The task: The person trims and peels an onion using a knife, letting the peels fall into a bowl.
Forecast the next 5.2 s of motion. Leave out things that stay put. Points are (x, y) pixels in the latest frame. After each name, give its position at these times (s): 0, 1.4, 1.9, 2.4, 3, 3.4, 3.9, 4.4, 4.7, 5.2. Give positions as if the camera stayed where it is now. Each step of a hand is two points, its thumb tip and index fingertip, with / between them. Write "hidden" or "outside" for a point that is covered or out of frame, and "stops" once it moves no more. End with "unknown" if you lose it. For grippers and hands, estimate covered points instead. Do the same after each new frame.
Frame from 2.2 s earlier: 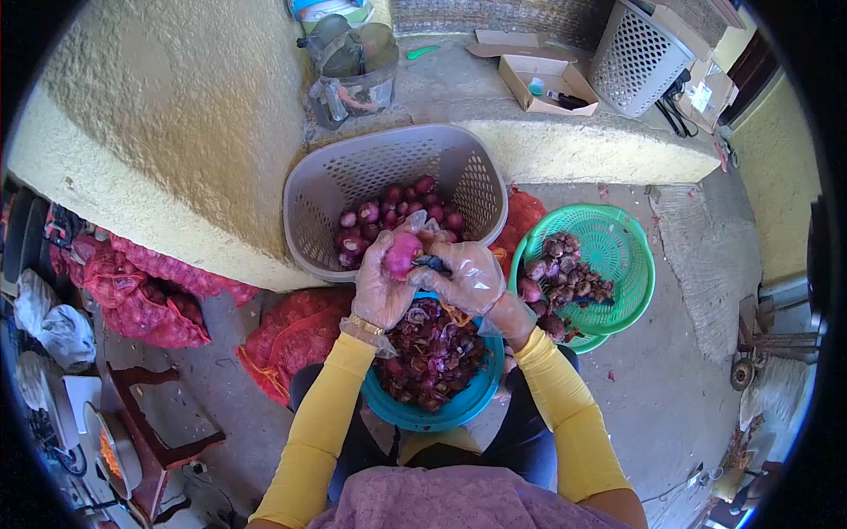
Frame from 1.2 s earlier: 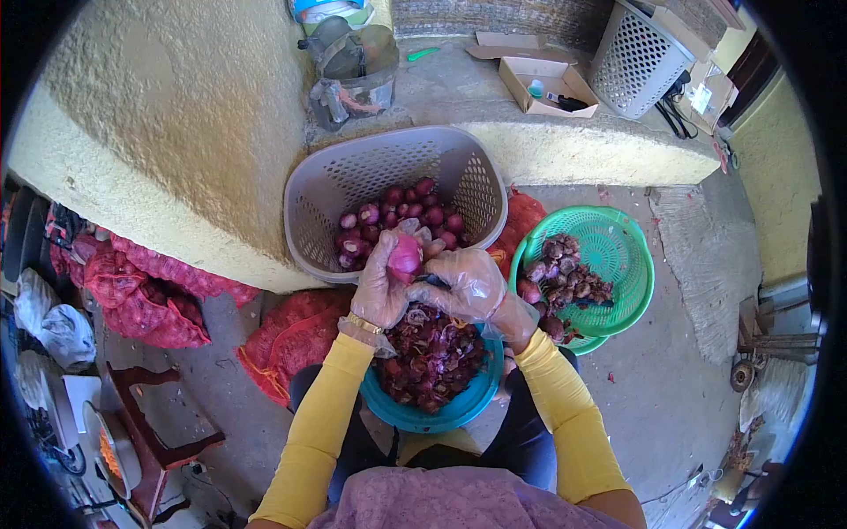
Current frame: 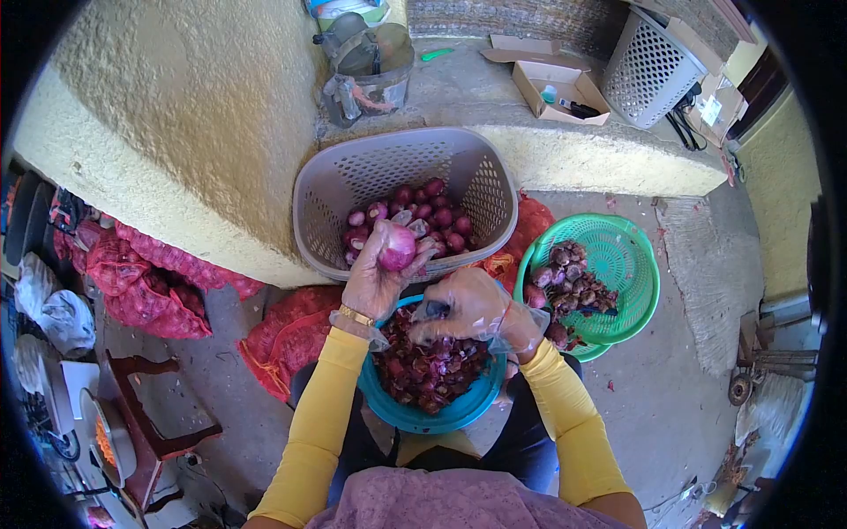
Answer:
peeled purple onion: (397, 247) (419, 254) (418, 257) (414, 269) (402, 254) (409, 258) (423, 272) (402, 255) (398, 259) (401, 261)
small knife with blue handle: (434, 309) (446, 265) (441, 277) (441, 286) (428, 319) (439, 275) (456, 257) (461, 279) (446, 291) (440, 293)
left hand: (380, 225)/(400, 217) (416, 241)/(425, 220) (411, 241)/(424, 228) (416, 247)/(430, 238) (387, 229)/(403, 220) (394, 231)/(415, 226) (416, 245)/(431, 242) (384, 225)/(406, 224) (386, 226)/(408, 228) (385, 227)/(403, 231)
right hand: (430, 337)/(430, 309) (425, 276)/(455, 271) (425, 290)/(444, 276) (421, 300)/(444, 287) (428, 341)/(438, 317) (426, 289)/(428, 266) (443, 266)/(441, 248) (437, 300)/(445, 289) (426, 317)/(423, 289) (424, 326)/(420, 302)

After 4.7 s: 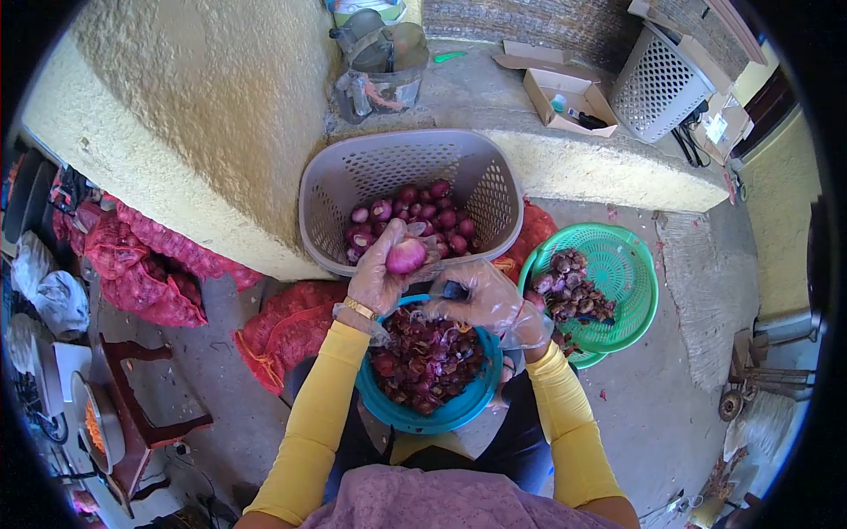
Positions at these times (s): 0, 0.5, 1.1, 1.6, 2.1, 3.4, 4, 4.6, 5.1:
small knife with blue handle: (453, 291) (446, 293) (441, 284) (436, 275) (433, 284) hidden (423, 369) hidden hidden
right hand: (432, 315)/(430, 288) (429, 324)/(425, 301) (416, 305)/(432, 274) (417, 289)/(434, 256) (416, 294)/(440, 282) (440, 332)/(443, 320) (451, 378)/(424, 351) (309, 370)/(293, 330) (621, 316)/(611, 322)

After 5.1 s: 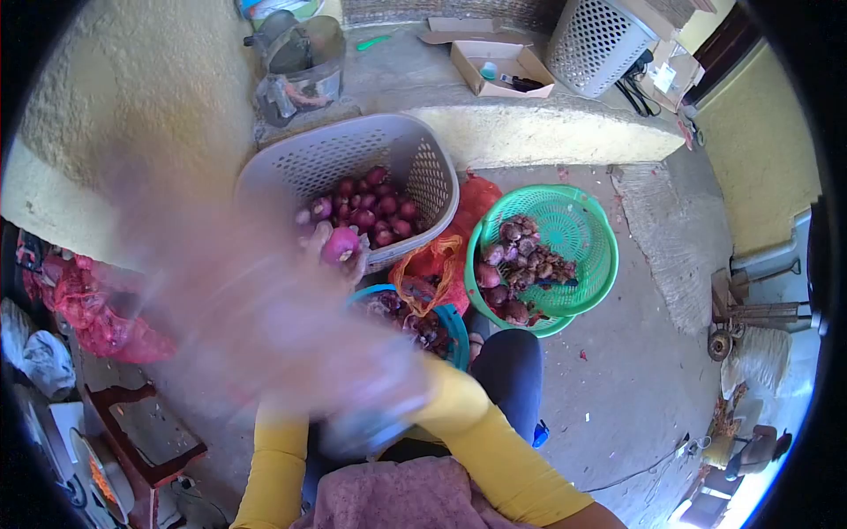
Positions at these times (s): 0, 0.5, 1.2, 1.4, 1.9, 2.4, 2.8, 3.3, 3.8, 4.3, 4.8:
peeled purple onion: (340, 245) (346, 245) (355, 245) (359, 250) (344, 240) (341, 244) (339, 220) (352, 201) stops
small knife with blue handle: hidden (330, 57) (382, 236) (384, 238) (396, 226) (398, 253) (403, 297) (403, 297) (410, 296) (420, 272) (501, 273)
left hand: (319, 227)/(336, 230) (321, 224)/(335, 224) (327, 227)/(343, 224) (335, 229)/(351, 226) (312, 223)/(335, 222) (309, 229)/(331, 228) (304, 226)/(336, 223) (369, 265)/(366, 233) (384, 324)/(380, 317) (388, 329)/(392, 300) (383, 324)/(381, 295)
right hand: (574, 279)/(565, 286) (363, 242)/(352, 220) (360, 251)/(370, 232) (361, 245)/(371, 232) (377, 235)/(393, 228) (391, 259)/(396, 253) (407, 309)/(401, 293) (408, 308)/(402, 291) (416, 308)/(418, 295) (426, 284)/(434, 272) (495, 290)/(504, 273)

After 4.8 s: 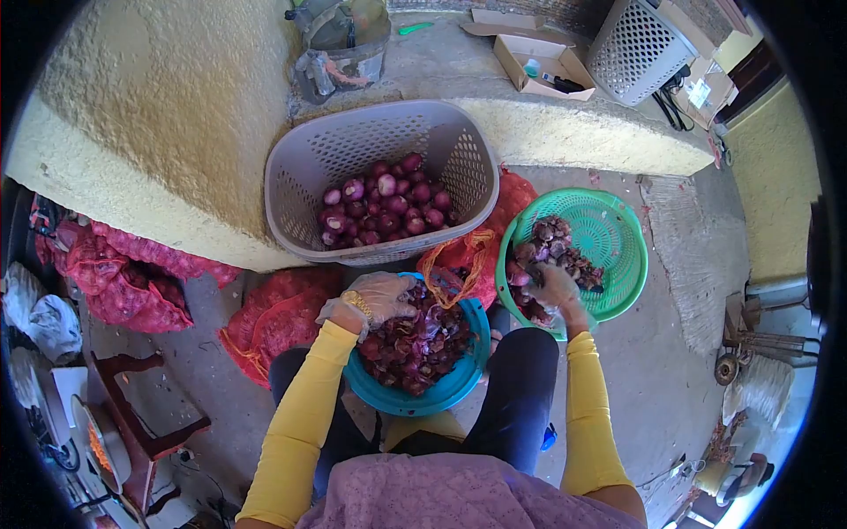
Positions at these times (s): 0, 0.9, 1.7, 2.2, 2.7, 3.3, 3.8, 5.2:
small knife with blue handle: (532, 272) (526, 266) (505, 266) (469, 256) (480, 266) (447, 252) (433, 283) (430, 249)
large unpeeled red onion: (517, 275) (516, 271) (474, 281) (416, 296) (411, 331) (380, 311) (390, 312) (373, 298)
left hand: (413, 313)/(412, 283) (414, 309)/(415, 284) (475, 321)/(474, 252) (436, 311)/(417, 240) (427, 330)/(410, 258) (346, 277)/(381, 241) (350, 258)/(396, 255) (344, 251)/(376, 256)
right hand: (524, 289)/(534, 273) (509, 280)/(527, 264) (468, 287)/(475, 262) (436, 271)/(431, 262) (458, 280)/(450, 277) (444, 274)/(437, 262) (413, 325)/(425, 278) (445, 278)/(427, 238)

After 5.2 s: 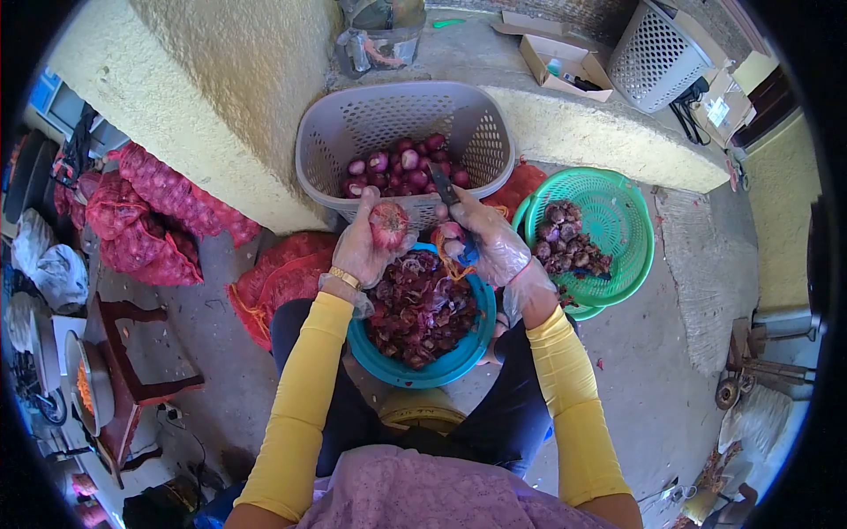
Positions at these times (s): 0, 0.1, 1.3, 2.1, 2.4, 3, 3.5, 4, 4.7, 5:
small knife with blue handle: (445, 188) (438, 185) (438, 230) (435, 243) (433, 243) (427, 245) (425, 244) (423, 241) (420, 238) (410, 239)
large unpeeled red onion: (388, 224) (387, 224) (406, 242) (407, 254) (404, 250) (402, 249) (403, 245) (401, 238) (396, 235) (388, 232)
left hand: (366, 188)/(394, 200) (365, 187)/(395, 199) (391, 201)/(416, 222) (403, 207)/(423, 229) (405, 210)/(425, 231) (399, 216)/(424, 234) (389, 218)/(411, 231) (398, 209)/(417, 223) (389, 202)/(416, 212) (368, 206)/(395, 204)
right hand: (456, 212)/(443, 181) (452, 213)/(439, 180) (414, 268)/(437, 227) (420, 272)/(452, 241) (415, 272)/(452, 252) (408, 267)/(444, 254) (405, 262)/(437, 257) (399, 267)/(421, 229) (399, 265)/(422, 230) (390, 257)/(420, 250)

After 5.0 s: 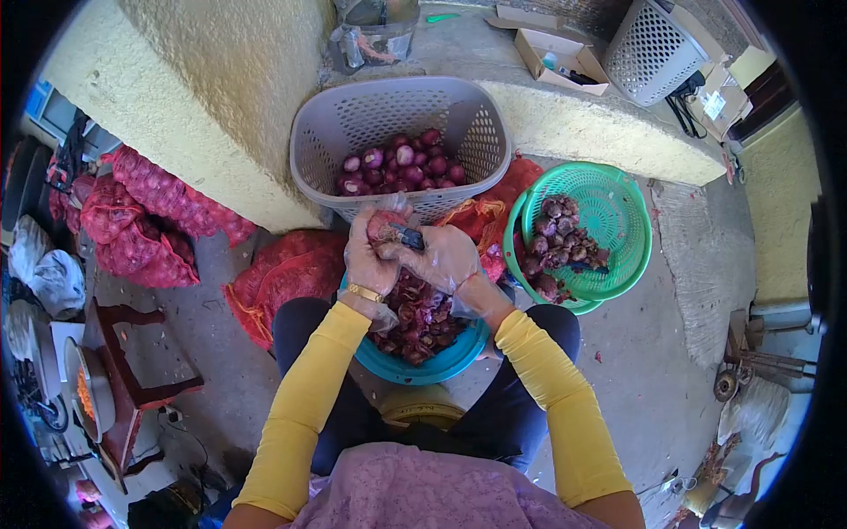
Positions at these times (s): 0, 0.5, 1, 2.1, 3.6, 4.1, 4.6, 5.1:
small knife with blue handle: (408, 237) (419, 229) (428, 225) (419, 233) (420, 241) (412, 243) (422, 239) (416, 245)
large unpeeled red onion: (385, 230) (394, 234) stops
left hand: (364, 204)/(391, 202) (388, 205)/(412, 209) (388, 205)/(416, 204) (383, 209)/(408, 207) (395, 209)/(415, 210) (379, 207)/(401, 199) (398, 211)/(410, 214) (389, 212)/(404, 210)
right hand: (388, 255)/(417, 248) (404, 252)/(426, 225) (411, 245)/(425, 216) (394, 266)/(422, 229) (400, 263)/(426, 234) (389, 253)/(413, 261) (406, 264)/(432, 233) (391, 270)/(419, 245)

